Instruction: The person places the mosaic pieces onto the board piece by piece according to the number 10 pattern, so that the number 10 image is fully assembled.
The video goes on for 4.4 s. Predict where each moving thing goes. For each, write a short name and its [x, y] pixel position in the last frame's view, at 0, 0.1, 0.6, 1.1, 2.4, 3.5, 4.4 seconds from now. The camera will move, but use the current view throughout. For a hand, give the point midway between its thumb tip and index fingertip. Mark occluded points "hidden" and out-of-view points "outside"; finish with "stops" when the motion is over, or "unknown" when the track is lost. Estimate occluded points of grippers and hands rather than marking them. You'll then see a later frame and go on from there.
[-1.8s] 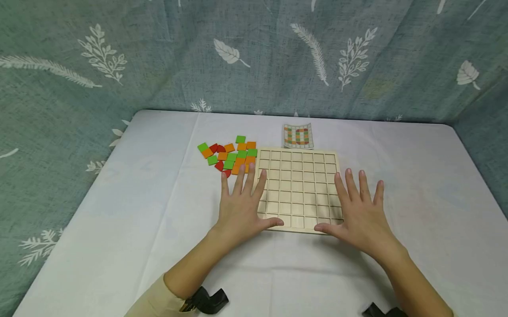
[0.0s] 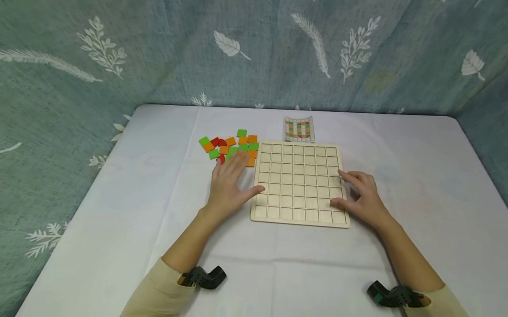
orange square tile: [250, 163] [250, 163] [250, 163] [250, 163] [256, 161] [266, 157] [266, 155]
left hand: [247, 171] [245, 169] [241, 163] [239, 161] [245, 163] [255, 154] [232, 156]

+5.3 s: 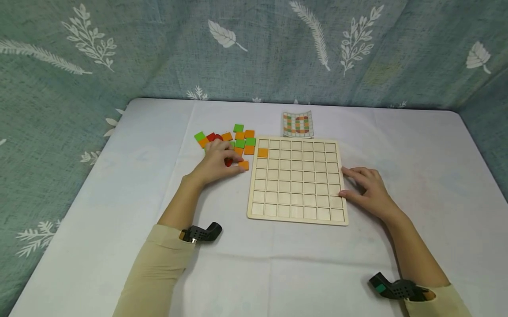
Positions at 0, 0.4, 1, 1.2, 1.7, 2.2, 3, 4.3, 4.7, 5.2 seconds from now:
orange square tile: [244, 165] [255, 164] [274, 163] stops
orange square tile: [239, 151] [239, 151] [239, 151] [239, 151] [239, 151] [239, 151] [239, 154] [264, 178] [271, 184] [272, 184]
left hand: [234, 166] [245, 166] [264, 163] [264, 163] [259, 161] [239, 152] [229, 154] [253, 180] [260, 185] [261, 185]

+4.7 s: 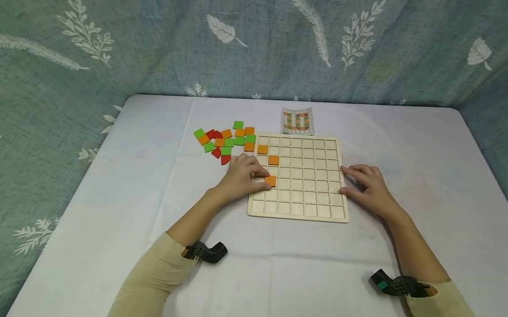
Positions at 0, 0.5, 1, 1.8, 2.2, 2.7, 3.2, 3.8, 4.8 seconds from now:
orange square tile: [249, 147] [249, 147] [249, 147] [249, 149] [246, 157] [244, 169] [250, 175] [259, 193] [259, 193]
left hand: [260, 183] [261, 183] [252, 170] [241, 149] [238, 157] [232, 170] [238, 179] [247, 195] [226, 167]

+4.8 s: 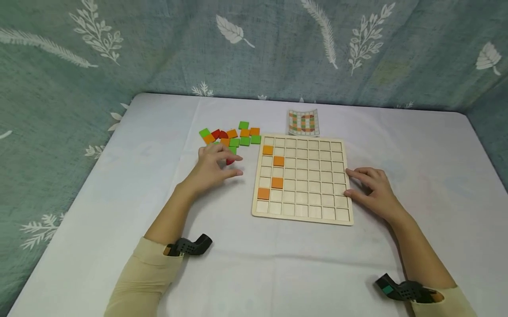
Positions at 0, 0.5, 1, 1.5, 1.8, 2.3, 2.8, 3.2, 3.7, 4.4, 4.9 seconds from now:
green square tile: [214, 147] [214, 147] [214, 147] [214, 147] [219, 145] [244, 145] [269, 145] [279, 150] stops
left hand: [232, 166] [209, 147] [204, 148] [204, 148] [208, 147] [234, 146] [259, 147] [268, 150] [268, 150] [249, 150] [225, 150]

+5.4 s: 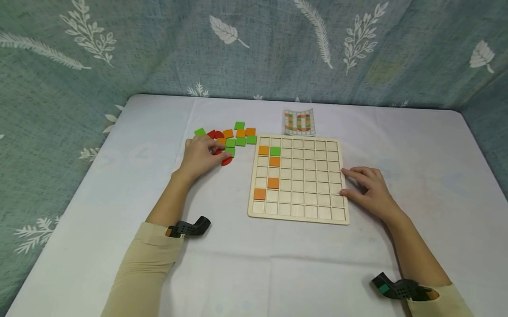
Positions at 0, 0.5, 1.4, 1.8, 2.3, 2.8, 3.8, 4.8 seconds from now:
green square tile: [230, 151] [239, 156] [262, 164] [272, 170] stops
green square tile: [252, 140] [252, 140] [252, 140] [252, 140] [252, 140] [252, 140] [252, 142] [246, 159]
left hand: [218, 152] [228, 158] [250, 166] [260, 172] [262, 172] [252, 158] [241, 143] [235, 161]

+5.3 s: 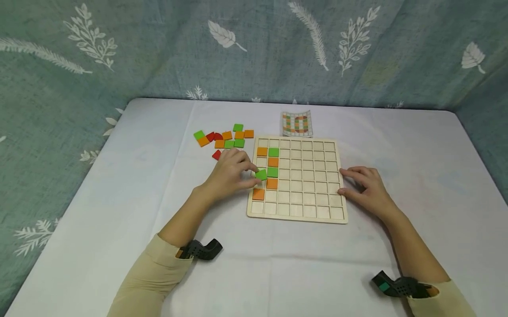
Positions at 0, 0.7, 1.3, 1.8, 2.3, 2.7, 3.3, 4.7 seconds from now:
green square tile: [261, 174] [273, 195] stops
orange square tile: [248, 134] [248, 134] [248, 134] [248, 134] [248, 134] [248, 134] [250, 135] [280, 188]
left hand: [249, 177] [261, 196] [260, 196] [256, 183] [246, 151] [243, 135] [239, 136] [268, 190]

